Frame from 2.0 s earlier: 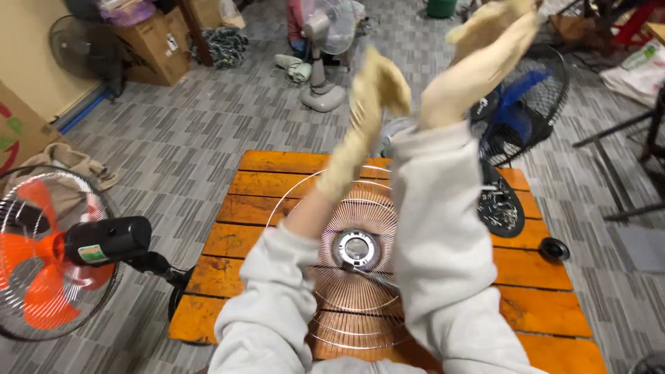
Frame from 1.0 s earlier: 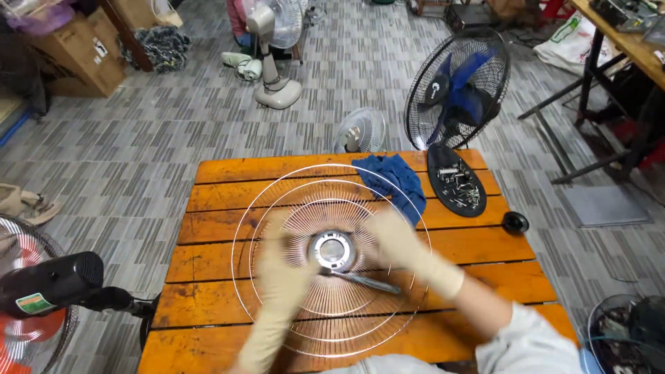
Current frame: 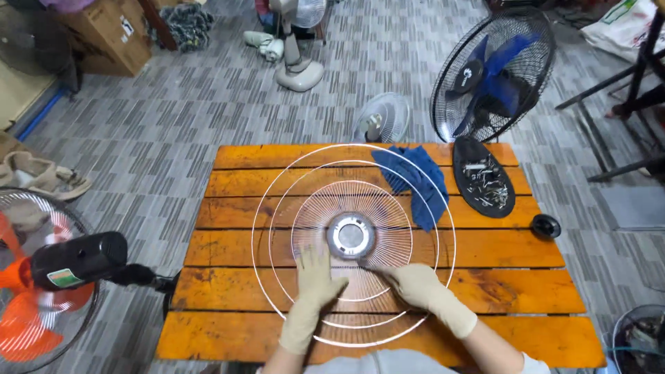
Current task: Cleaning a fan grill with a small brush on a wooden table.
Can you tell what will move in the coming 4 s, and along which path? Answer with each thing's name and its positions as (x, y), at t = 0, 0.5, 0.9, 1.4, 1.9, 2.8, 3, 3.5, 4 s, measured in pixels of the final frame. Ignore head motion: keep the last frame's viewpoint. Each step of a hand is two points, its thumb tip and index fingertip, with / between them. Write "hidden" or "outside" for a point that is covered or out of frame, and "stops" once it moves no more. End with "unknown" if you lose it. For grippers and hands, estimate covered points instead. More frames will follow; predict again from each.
small grey toothbrush: (382, 272) (379, 316) (379, 309) (377, 286) (376, 286) (375, 280) (377, 289) (374, 278) (378, 295)
left hand: (346, 277)/(323, 239) (337, 291)/(324, 252) stops
right hand: (387, 285)/(369, 275) (368, 304)/(377, 291) (398, 324)/(382, 307) (380, 289)/(364, 278) (384, 292)/(361, 285) (384, 286)/(366, 275) (383, 295)/(358, 288) (386, 286)/(369, 274) (394, 304)/(360, 301)

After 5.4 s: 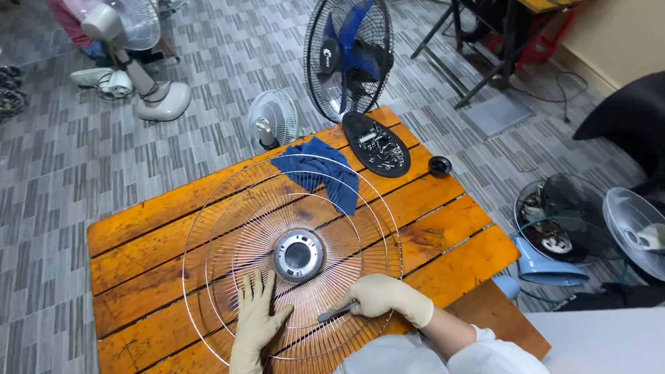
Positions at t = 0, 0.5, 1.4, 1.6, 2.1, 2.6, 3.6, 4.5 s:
small grey toothbrush: (341, 310) (337, 309) (314, 303) (316, 295) (318, 297) (322, 298) (358, 189) (332, 296)
left hand: (293, 304)/(272, 269) (292, 305)/(271, 272) (304, 299)/(294, 308) (302, 296)/(295, 308) (308, 303)/(302, 311) (309, 306)/(310, 317) (289, 292)/(279, 271) (290, 313)/(266, 270)
right hand: (354, 311)/(327, 314) (348, 311)/(320, 314) (319, 303)/(311, 296) (317, 299)/(311, 293) (320, 302)/(316, 295) (322, 304)/(317, 296) (359, 210)/(353, 184) (340, 294)/(310, 296)

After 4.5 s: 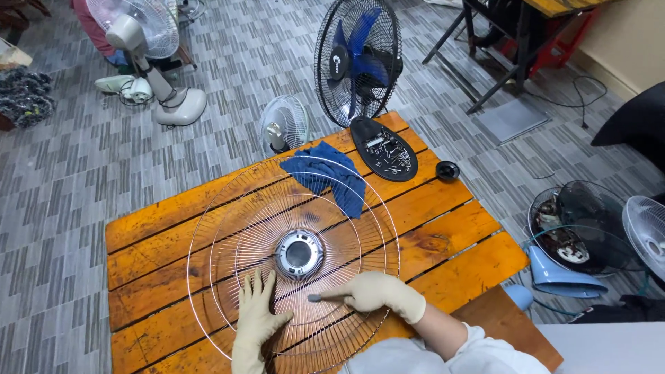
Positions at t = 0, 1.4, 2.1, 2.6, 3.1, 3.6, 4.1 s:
small grey toothbrush: (336, 297) (327, 289) (362, 237) (347, 265) (337, 297) (332, 304) (342, 284)
left hand: (294, 313)/(272, 271) (298, 314)/(269, 270) (293, 317)/(270, 272) (273, 324)/(265, 274) (317, 323)/(291, 298) (314, 323)/(286, 294) (294, 310)/(286, 280)
right hand: (343, 296)/(314, 296) (339, 292)/(307, 295) (368, 255)/(350, 232) (355, 269)/(338, 258) (346, 298)/(328, 293) (341, 302)/(325, 302) (340, 291)/(319, 294)

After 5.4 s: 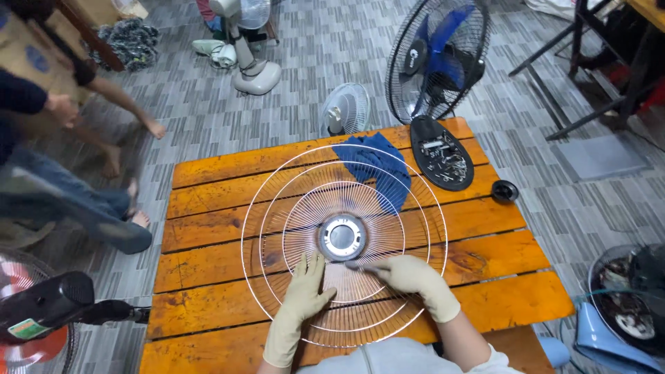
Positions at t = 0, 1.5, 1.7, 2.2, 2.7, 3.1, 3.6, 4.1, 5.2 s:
small grey toothbrush: (371, 270) (363, 283) (363, 283) (363, 284) (362, 280) (363, 281) (363, 285) (364, 279) (358, 298)
right hand: (371, 277)/(361, 275) (373, 285)/(358, 284) (372, 285)/(357, 283) (371, 286)/(358, 284) (369, 282)/(356, 281) (370, 283)/(356, 281) (370, 286)/(358, 285) (373, 280)/(362, 277) (369, 295)/(358, 296)

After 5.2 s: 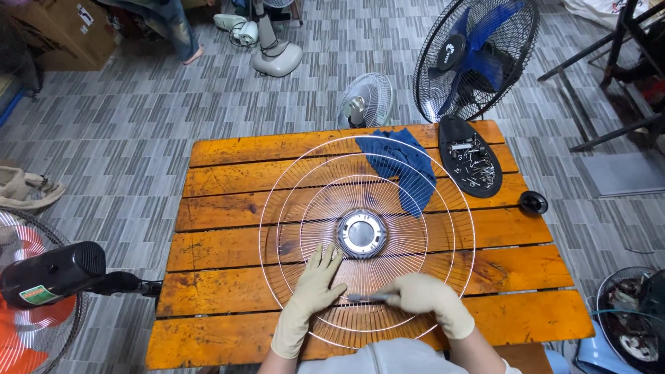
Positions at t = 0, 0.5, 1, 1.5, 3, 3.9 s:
small grey toothbrush: (374, 298) (388, 270) (379, 291) (382, 286) (373, 286) (390, 272)
left hand: (347, 285)/(342, 250) (349, 284)/(342, 249) (349, 284)/(342, 249) (348, 282)/(342, 248) (322, 255)/(311, 232) (316, 260)/(316, 239)
right hand: (386, 297)/(374, 296) (392, 279)/(381, 276) (389, 291)/(378, 291) (392, 288)/(381, 285) (379, 291)/(372, 287) (396, 282)/(397, 287)

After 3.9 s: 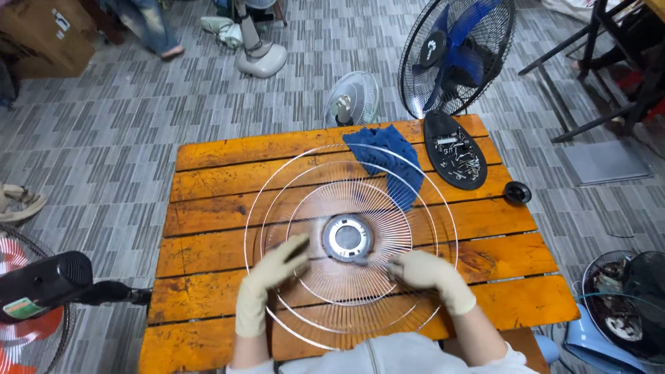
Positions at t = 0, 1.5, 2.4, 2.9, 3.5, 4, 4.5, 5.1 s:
round wire fan grill: (348, 239) (346, 231) (337, 234) (336, 231) (341, 229) stops
small grey toothbrush: (381, 265) (371, 276) (363, 287) (369, 269) (382, 256) (356, 295) (383, 284) (354, 294)
left hand: (307, 256)/(307, 236) (323, 271)/(312, 242) (294, 247)/(290, 224) (329, 284)/(316, 252) (329, 290)/(320, 247) (327, 282)/(321, 243) (317, 271)/(318, 243) (319, 271)/(319, 244)
right hand: (387, 275)/(388, 280) (388, 282)/(396, 286) (370, 283)/(383, 286) (374, 274)/(384, 275) (385, 266)/(391, 270) (369, 289)/(381, 295) (385, 284)/(389, 286) (367, 290)/(372, 293)

